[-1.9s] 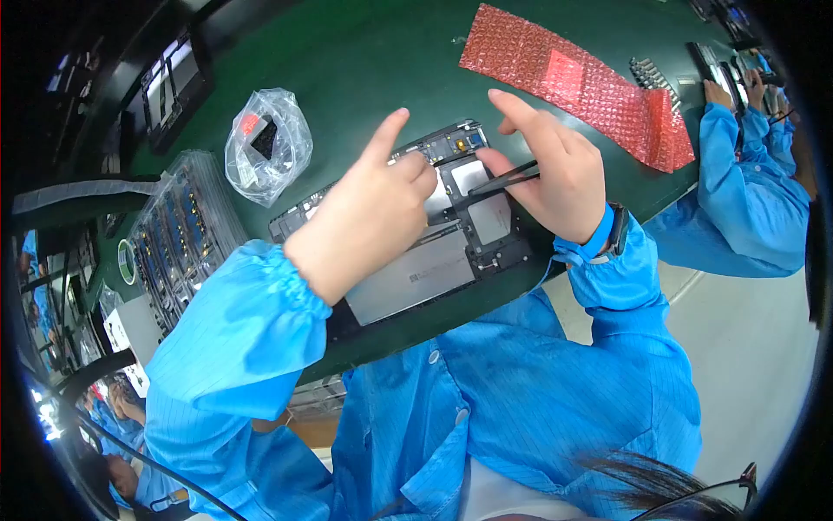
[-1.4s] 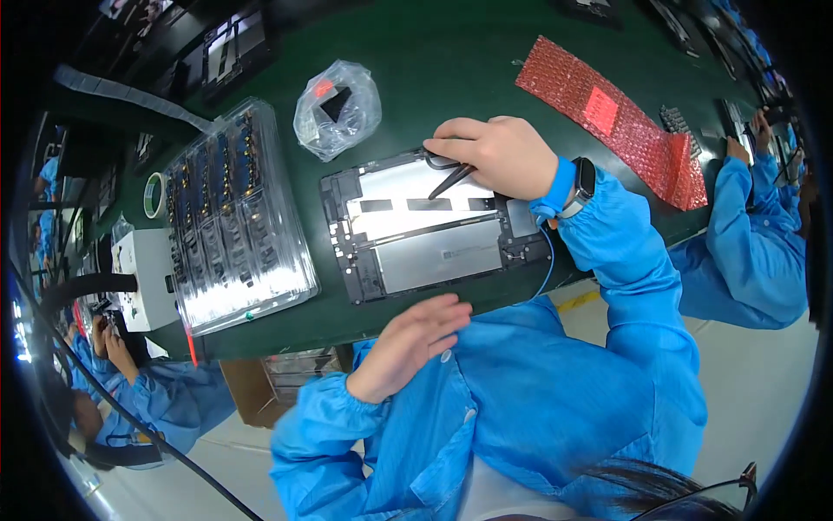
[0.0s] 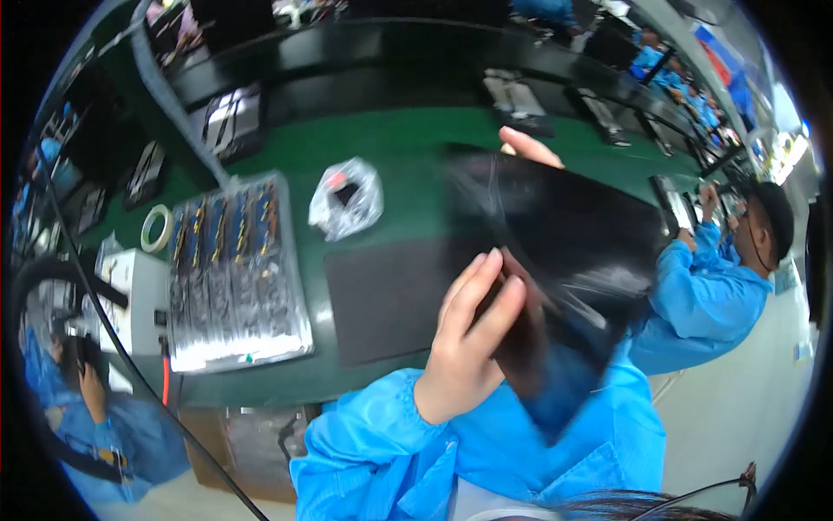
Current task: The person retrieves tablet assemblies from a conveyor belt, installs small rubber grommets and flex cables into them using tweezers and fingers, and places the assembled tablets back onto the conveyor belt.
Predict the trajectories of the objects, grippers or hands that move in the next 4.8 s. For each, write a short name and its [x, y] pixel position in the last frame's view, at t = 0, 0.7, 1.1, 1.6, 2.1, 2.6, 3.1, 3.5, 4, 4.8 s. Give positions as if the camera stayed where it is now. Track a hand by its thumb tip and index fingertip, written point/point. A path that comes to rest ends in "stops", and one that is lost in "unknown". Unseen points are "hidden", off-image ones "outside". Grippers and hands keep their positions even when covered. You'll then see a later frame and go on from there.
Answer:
open tablet assembly: [547, 267] [414, 297] [438, 293] [392, 97] [371, 120] [342, 111] stops
open tablet assembly: [232, 121] [232, 121] [232, 121] [232, 121] [232, 121] [129, 163] [89, 185] [386, 308] [446, 308] [418, 283]
black tweezers: hidden [516, 262] [492, 201] [467, 145] [448, 107] [492, 118] [476, 192] [513, 197] [537, 272] [402, 176]
left hand: [521, 325]/[525, 289] [364, 393]/[338, 365] [383, 382]/[362, 364] [146, 194]/[156, 190] [173, 150]/[181, 152] [132, 155]/[129, 161] [100, 219]/[70, 242] [289, 380]/[273, 343] [402, 269]/[372, 216] [401, 250]/[380, 228]
right hand: [509, 200]/[505, 145] [510, 261]/[493, 228] [535, 296]/[530, 266] [460, 95]/[460, 91] [434, 120]/[436, 115] [472, 135]/[457, 108] [440, 215]/[415, 185] [507, 220]/[477, 195] [516, 286]/[508, 270] [381, 188]/[372, 175]

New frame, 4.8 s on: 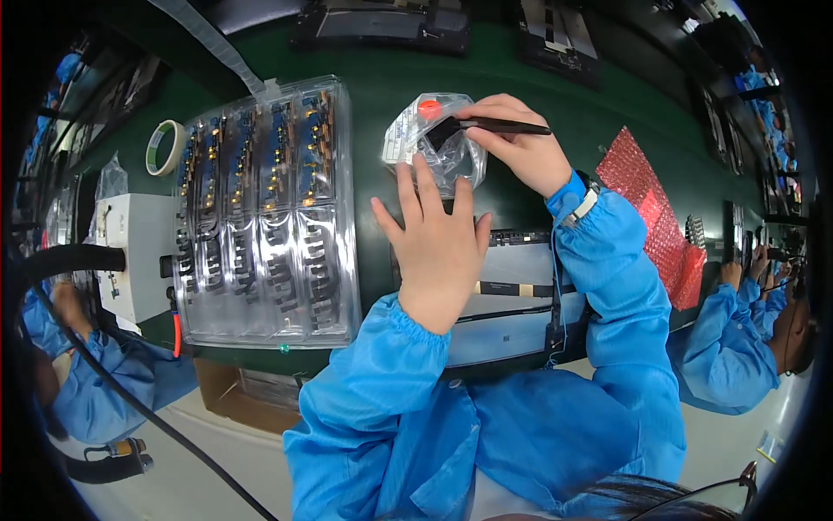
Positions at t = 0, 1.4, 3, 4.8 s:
black tweezers: [501, 125] [514, 406] [192, 388] [604, 234]
left hand: [479, 218]/[458, 184] [350, 343]/[406, 271] [194, 452]/[172, 429] [448, 343]/[461, 303]
right hand: [470, 134]/[460, 112] [465, 410]/[450, 397] [193, 423]/[193, 414] [561, 235]/[553, 232]

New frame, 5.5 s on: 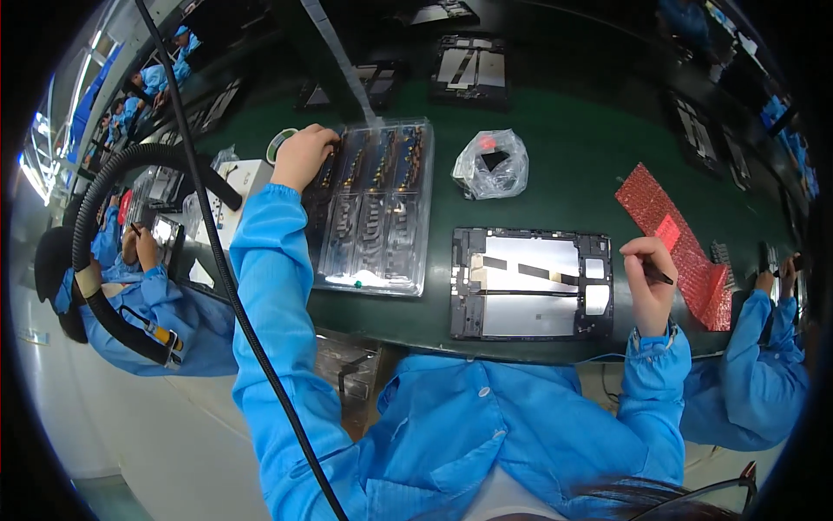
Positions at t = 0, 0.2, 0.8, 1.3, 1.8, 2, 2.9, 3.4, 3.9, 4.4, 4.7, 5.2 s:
black tweezers: [656, 271] [653, 273] [572, 252] [572, 304] [531, 346] [559, 322] [558, 318] [582, 307] [598, 322] [637, 297] [606, 271] [533, 285]
narrow circuit strip with flex cable: [328, 163] [325, 163] [510, 255] [532, 241] [495, 291] [523, 288] [527, 283] [520, 274] [541, 299] [588, 271] [585, 231] [550, 235]
left hand: [330, 148]/[334, 141] [328, 147]/[331, 142] [484, 295]/[502, 291] [520, 277]/[534, 256] [440, 278]/[460, 268] [296, 332]/[294, 323] [506, 263]/[513, 241] [512, 276]/[512, 261] [375, 275]/[375, 263] [341, 293]/[347, 284] [352, 303]/[358, 283] [500, 256]/[517, 195]
right hand: [626, 257]/[624, 252] [624, 259]/[622, 254] [534, 259]/[507, 258] [532, 290]/[530, 263] [520, 311]/[516, 290] [538, 305]/[532, 289] [526, 320]/[520, 301] [523, 292]/[530, 273] [548, 296]/[554, 288] [600, 267]/[606, 259] [596, 244]/[595, 230] [551, 265]/[544, 244]

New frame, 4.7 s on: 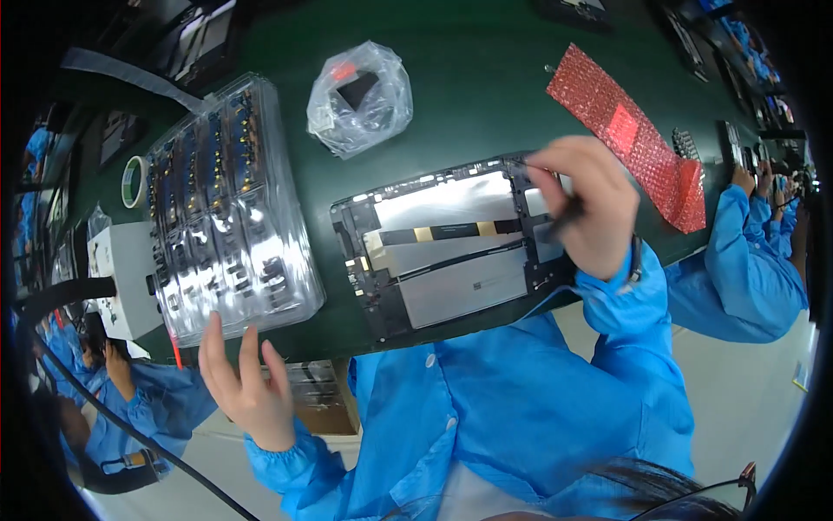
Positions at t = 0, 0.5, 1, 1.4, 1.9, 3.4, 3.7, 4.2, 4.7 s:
open tablet assembly: [449, 245] [449, 245] [449, 245] [449, 245] [449, 245] [449, 245] [449, 252] [456, 273] [460, 260]
black tweezers: [565, 219] [463, 243] [455, 241] [564, 190] [604, 185] [535, 205] [471, 215] [497, 216] [488, 203]
narrow circuit strip with flex cable: [523, 163] [471, 170] [474, 168] [512, 167] [518, 165] [514, 169] [499, 182] [476, 202] hidden
left hand: [259, 343]/[251, 324] [409, 216]/[407, 131] [415, 226]/[425, 139] [434, 219]/[454, 164] [433, 234]/[450, 178] [498, 317]/[498, 271] [448, 339]/[476, 316] [445, 332]/[466, 313] [473, 305]/[457, 268]
right hand: [543, 178]/[539, 162] [482, 207]/[466, 184] [478, 205]/[464, 184] [557, 181]/[556, 159] [566, 172]/[565, 151] [531, 171]/[525, 112] [491, 192]/[450, 174] [499, 206]/[472, 188] [508, 191]/[473, 165]

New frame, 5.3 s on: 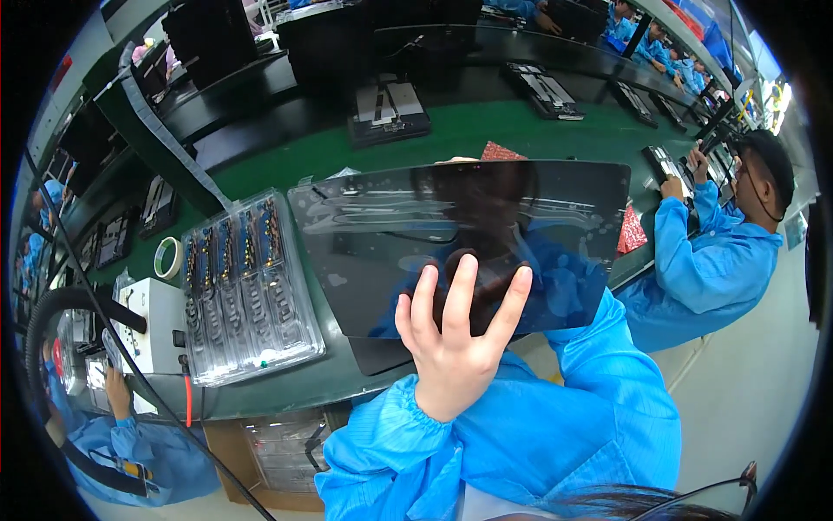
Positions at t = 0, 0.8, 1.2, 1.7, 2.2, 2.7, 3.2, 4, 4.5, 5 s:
open tablet assembly: [462, 245] [414, 303] [428, 287] [458, 109] [389, 114] stops
open tablet assembly: [156, 206] [156, 206] [156, 206] [156, 206] [145, 206] [139, 216] [101, 239] [221, 319] [446, 290] [413, 277]
black tweezers: [449, 267] [465, 261] [503, 156] [525, 88] [496, 95] hidden hidden [511, 268] [560, 257] [500, 209]
left hand: [489, 310]/[520, 276] [451, 418]/[448, 386] [394, 384]/[362, 352] [255, 332]/[235, 300] [142, 224]/[145, 231] [140, 220]/[142, 224] [116, 228]/[102, 256] [253, 439]/[213, 421] [398, 347]/[351, 310] [413, 276]/[377, 235]
right hand: [488, 174]/[463, 145] [473, 252]/[448, 229] [534, 281]/[527, 252] [517, 94]/[520, 97] [486, 99]/[488, 90] [539, 134]/[525, 124] [556, 153]/[548, 144] [473, 265]/[452, 249] [535, 258]/[529, 244] [496, 189]/[481, 216]

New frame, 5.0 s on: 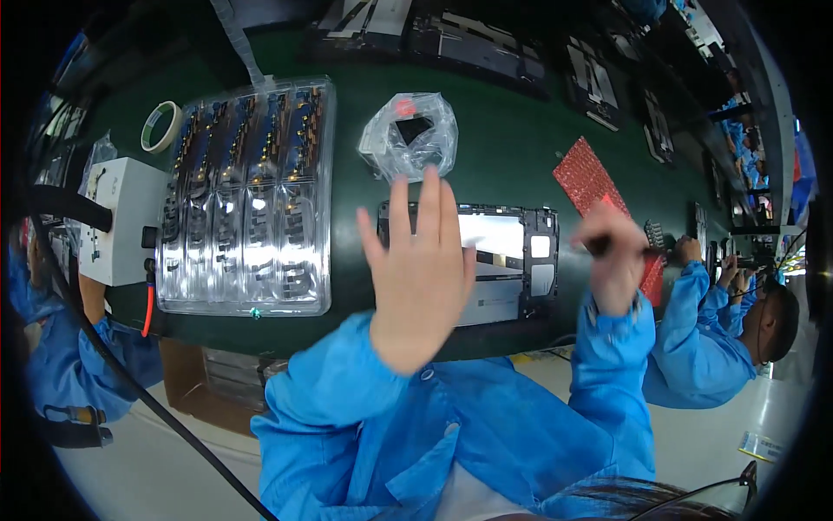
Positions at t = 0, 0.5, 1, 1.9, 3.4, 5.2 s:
black tweezers: [599, 245] [457, 130] [445, 139] [429, 300] [347, 374] [133, 406]
small black rubber grommet: hidden hidden hidden [401, 282] [325, 369] [128, 416]
left hand: [462, 252]/[443, 190] [442, 206]/[416, 172] [438, 208]/[412, 169] [349, 216]/[413, 160] [263, 306]/[297, 234] [135, 418]/[118, 393]
right hand: [611, 227]/[573, 234] [432, 141]/[426, 121] [421, 149]/[414, 133] [475, 328]/[450, 321] [399, 391]/[367, 389] [127, 391]/[128, 396]

